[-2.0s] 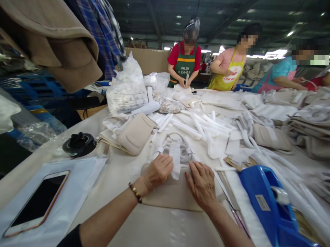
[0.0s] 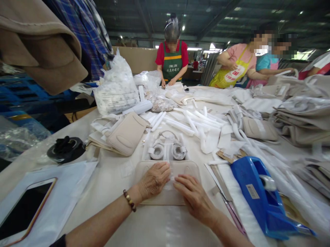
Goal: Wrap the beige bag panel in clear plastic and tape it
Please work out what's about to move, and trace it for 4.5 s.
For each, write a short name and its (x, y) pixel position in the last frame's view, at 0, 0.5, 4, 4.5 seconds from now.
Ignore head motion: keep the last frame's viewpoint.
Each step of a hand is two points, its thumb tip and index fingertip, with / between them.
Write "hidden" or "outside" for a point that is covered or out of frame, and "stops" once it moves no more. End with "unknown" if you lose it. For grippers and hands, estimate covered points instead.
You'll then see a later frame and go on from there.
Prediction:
beige bag panel with wrapped handles: (168, 183) (169, 182) (168, 176) (169, 171)
translucent plastic wrapping strip: (170, 165) (170, 178) (167, 151) (167, 151)
left hand: (169, 176)/(172, 172) (168, 180)/(171, 172) (146, 153)/(147, 165) (147, 163)/(154, 157)
right hand: (186, 192)/(173, 186) (190, 234)/(175, 215) (236, 171)/(226, 169) (192, 165)/(190, 165)

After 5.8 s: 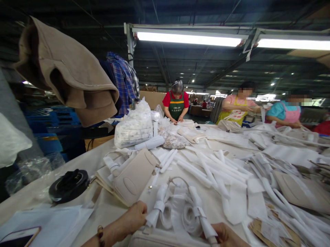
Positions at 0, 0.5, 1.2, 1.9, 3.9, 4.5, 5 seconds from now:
beige bag panel with wrapped handles: (173, 239) outside outside outside (182, 243) outside outside
translucent plastic wrapping strip: (178, 211) (178, 211) (178, 211) (178, 211) (178, 211) (176, 222) (170, 210)
left hand: (147, 219)/(147, 217) (119, 227)/(132, 213) (131, 236)/(136, 241) outside/(142, 238) outside/(204, 234) (160, 229)/(177, 218) (161, 224)/(169, 222)
right hand: outside outside outside outside outside/(201, 245) outside/(184, 242) outside/(184, 245)

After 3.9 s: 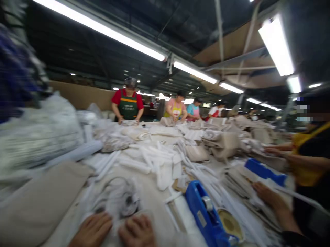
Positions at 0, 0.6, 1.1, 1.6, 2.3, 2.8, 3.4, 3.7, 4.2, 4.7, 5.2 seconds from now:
beige bag panel with wrapped handles: (114, 230) outside outside outside outside outside outside outside outside stops
translucent plastic wrapping strip: (113, 209) (114, 218) (102, 211) (116, 236) (111, 221) (111, 234) (114, 237) (112, 229) (113, 231) (114, 234) outside
left hand: (133, 219)/(134, 208) (92, 238)/(114, 215) (89, 229)/(101, 222) outside/(117, 245) outside/(107, 240) outside outside outside outside outside outside
right hand: (132, 234)/(136, 220) (139, 239)/(120, 229) (138, 239)/(120, 231) (136, 239)/(120, 232) (118, 217)/(112, 210) (115, 210)/(115, 208) (125, 220)/(112, 217) outside outside outside outside

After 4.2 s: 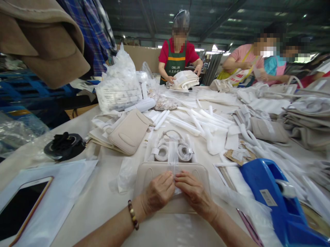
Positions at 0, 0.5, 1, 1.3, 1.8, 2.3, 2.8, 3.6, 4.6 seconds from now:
translucent plastic wrapping strip: (174, 167) (175, 169) (176, 185) (176, 188) (173, 200) (172, 205) (171, 198) (174, 186) (175, 182)
left hand: (173, 187)/(175, 186) (168, 186)/(178, 185) (172, 191)/(176, 189) (174, 199)/(176, 188) (173, 201)/(176, 186) (173, 200)/(176, 186) (174, 200)/(174, 188) (164, 197)/(170, 195) (171, 193)/(178, 186)
right hand: (180, 187)/(173, 187) (181, 189)/(171, 189) outside/(191, 225) (197, 242)/(184, 235) outside outside outside (174, 170)/(177, 179) (272, 188)/(275, 182)

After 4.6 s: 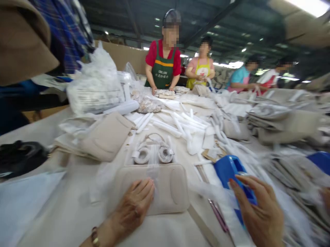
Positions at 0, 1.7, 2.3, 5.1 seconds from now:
left hand: (149, 197)/(157, 189) (152, 198)/(156, 189) (155, 194)/(156, 188) (155, 206)/(155, 188)

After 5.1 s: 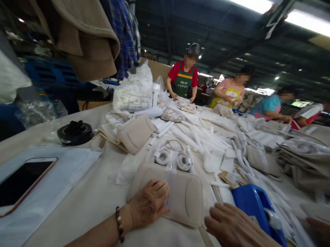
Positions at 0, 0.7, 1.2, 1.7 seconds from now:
beige bag panel with wrapped handles: (166, 192) (166, 187) (167, 185) (169, 192)
translucent plastic wrapping strip: (173, 191) (171, 185) (171, 180) (170, 186)
left hand: (169, 210)/(172, 192) (172, 205)/(170, 192) (166, 192)/(170, 190) (160, 199)/(161, 202)
right hand: (215, 229)/(212, 238) (174, 175)/(175, 172) (176, 169)/(175, 161) (168, 220)/(163, 218)

